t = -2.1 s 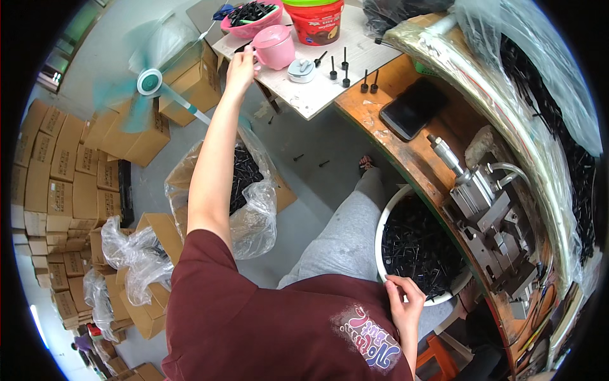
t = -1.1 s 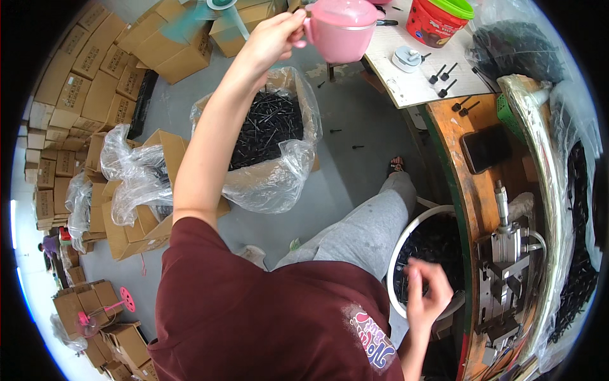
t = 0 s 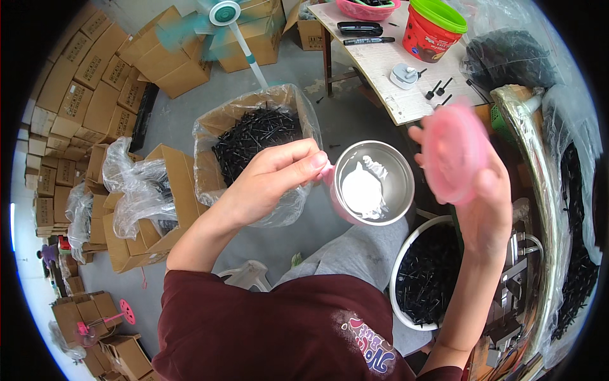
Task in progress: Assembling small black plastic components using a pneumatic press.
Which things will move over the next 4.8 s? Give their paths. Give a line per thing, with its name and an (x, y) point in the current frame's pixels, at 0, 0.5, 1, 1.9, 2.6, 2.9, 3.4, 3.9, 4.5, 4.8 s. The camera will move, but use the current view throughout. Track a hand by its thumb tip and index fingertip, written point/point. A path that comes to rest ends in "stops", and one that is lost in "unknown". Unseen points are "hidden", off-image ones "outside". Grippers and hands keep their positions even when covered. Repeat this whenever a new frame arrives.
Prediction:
pink mug with steel lining: (372, 183) (402, 287) (413, 300) (394, 290) (375, 192) (363, 157) (369, 53) (374, 43) (411, 53) (411, 53)
pink mug lid: (455, 154) (454, 178) (441, 186) (440, 191) (379, 185) (373, 141) (373, 37) (379, 29) (418, 40) (418, 40)
left hand: (326, 157)/(318, 180) (350, 231)/(324, 243) (314, 368)/(313, 289) (274, 329)/(279, 266) (322, 129)/(312, 158) (323, 107)/(313, 132) (343, 34)/(342, 49) (356, 30)/(356, 43) (531, 210)/(547, 212) (562, 285)/(574, 277)
right hand: (477, 166)/(441, 115) (488, 183)/(452, 147) (473, 188)/(434, 155) (475, 195)/(438, 156) (373, 235)/(384, 128) (365, 191)/(388, 105) (447, 283)/(421, 253) (446, 318)/(426, 288) (561, 302)/(568, 298) (546, 323)/(548, 316)

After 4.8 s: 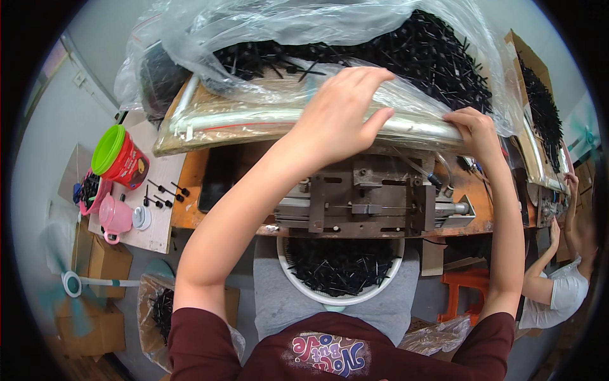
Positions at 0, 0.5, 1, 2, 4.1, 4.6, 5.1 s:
left hand: (391, 107)/(392, 76) (399, 117)/(392, 109) (374, 90)/(382, 73) (374, 99)/(371, 76) (357, 249)/(360, 224) (361, 250)/(364, 238) (360, 250)/(363, 236)
right hand: (456, 120)/(448, 115) (432, 85)/(429, 43) (413, 79)/(407, 44) (380, 111)/(389, 100) (391, 79)/(387, 70) (377, 82)/(368, 71) (420, 42)/(419, 47)

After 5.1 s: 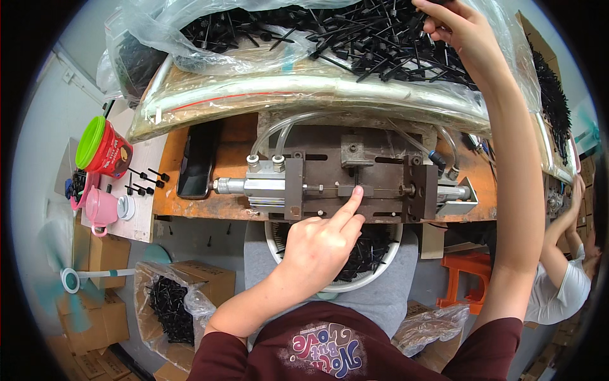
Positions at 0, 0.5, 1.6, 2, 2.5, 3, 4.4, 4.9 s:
bunch of black plastic stems: (433, 11) (395, 229) (425, 225) (414, 226) (442, 238) (397, 279) hidden hidden
black plastic stem: hidden (378, 233) (356, 190) hidden hidden hidden hidden hidden
black plastic stem: hidden hidden hidden (387, 249) (358, 187) (357, 203) hidden hidden
black plastic stem: hidden hidden hidden hidden hidden hidden (340, 62) (339, 104)
left hand: (352, 237)/(355, 222) (360, 253)/(369, 220) (355, 245)/(359, 224) (367, 276)/(384, 260) (351, 237)/(357, 221) (380, 285)/(391, 253) (320, 60)/(334, 54) (323, 85)/(320, 76)
right hand: (420, 1)/(420, 7) (386, 220)/(380, 191) (404, 227)/(401, 228) (388, 235)/(386, 233) (416, 237)/(413, 222) (392, 246)/(394, 231) (354, 233)/(360, 223) (401, 126)/(405, 110)

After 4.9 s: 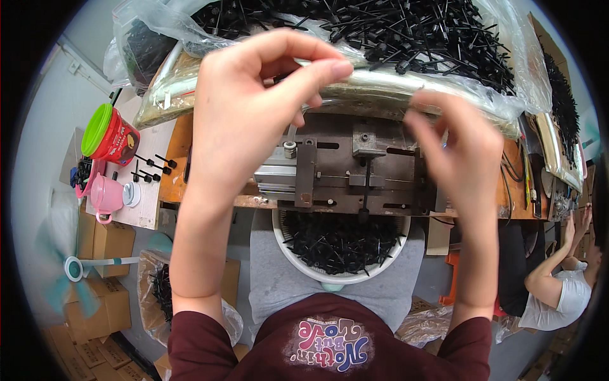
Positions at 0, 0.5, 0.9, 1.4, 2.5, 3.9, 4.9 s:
black plastic stem: (352, 92) (349, 162) (363, 191) (367, 176) hidden hidden hidden
bunch of black plastic stems: hidden hidden hidden (453, 86) (442, 198) (440, 229) hidden
left hand: (338, 69)/(335, 61) (346, 214)/(352, 155) (360, 239)/(369, 218) (362, 226)/(366, 211) (358, 235)/(363, 220) (363, 227)/(365, 211) (339, 242)/(356, 223)
right hand: (414, 116)/(419, 100) (380, 46)/(365, 25) (392, 6)/(398, 11) (463, 82)/(452, 70) (428, 204)/(434, 196) (442, 233)/(450, 220) (433, 234)/(437, 207)

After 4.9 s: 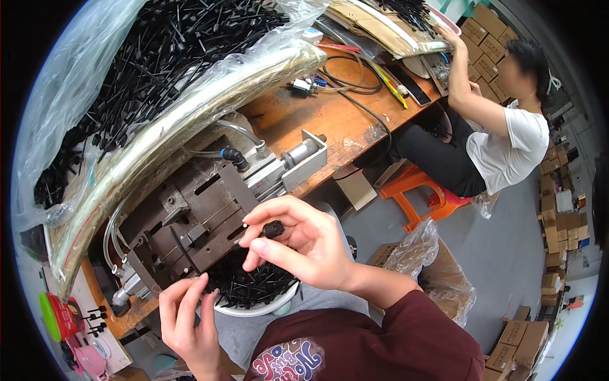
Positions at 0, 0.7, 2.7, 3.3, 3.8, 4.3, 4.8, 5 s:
white basket of black parts: (255, 284) (255, 284) (247, 281) (242, 281) (255, 265) (255, 275) (202, 311) (202, 311)
black plastic stem: (186, 252) (185, 235) hidden hidden hidden hidden hidden hidden
black plastic stem: (270, 230) (249, 219) hidden hidden hidden hidden hidden hidden
left hand: (212, 296)/(202, 279) (213, 271)/(208, 258) (268, 301)/(238, 272) (204, 291)/(186, 288) (195, 273)/(186, 266) (183, 266)/(179, 259) (220, 317)/(208, 306) (223, 353)/(216, 344)
right hand: (258, 246)/(244, 219) (257, 263)/(248, 223) (304, 283)/(296, 275) (269, 261)/(263, 249) (299, 198)/(304, 189) (312, 243)/(323, 233) (251, 274)/(265, 264) (159, 181)/(168, 174)

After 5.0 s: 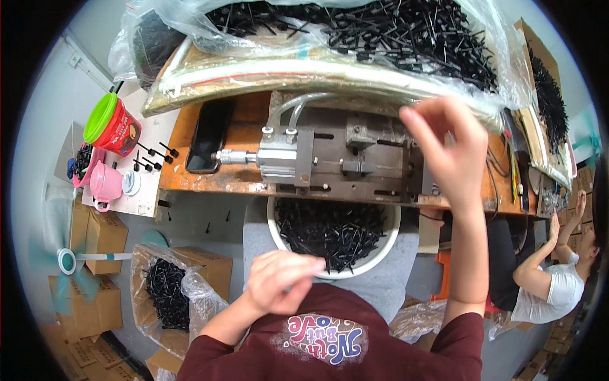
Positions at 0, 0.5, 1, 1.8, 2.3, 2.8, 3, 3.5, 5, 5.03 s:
bunch of black plastic stems: hidden hidden (385, 35) (415, 59) (401, 204) (427, 197) (431, 202) (420, 208) (385, 216) (383, 214)
black plastic stem: hidden hidden hidden hidden (369, 226) (360, 164) (361, 161) (361, 164) hidden hidden
right hand: (405, 115)/(414, 118) (378, 55)/(370, 43) (379, 48)/(388, 38) (427, 53)/(420, 46) (395, 204)/(396, 197) (438, 198)/(438, 191) (440, 203)/(439, 195) (436, 198)/(428, 194) (380, 234)/(366, 207) (379, 235)/(364, 208)

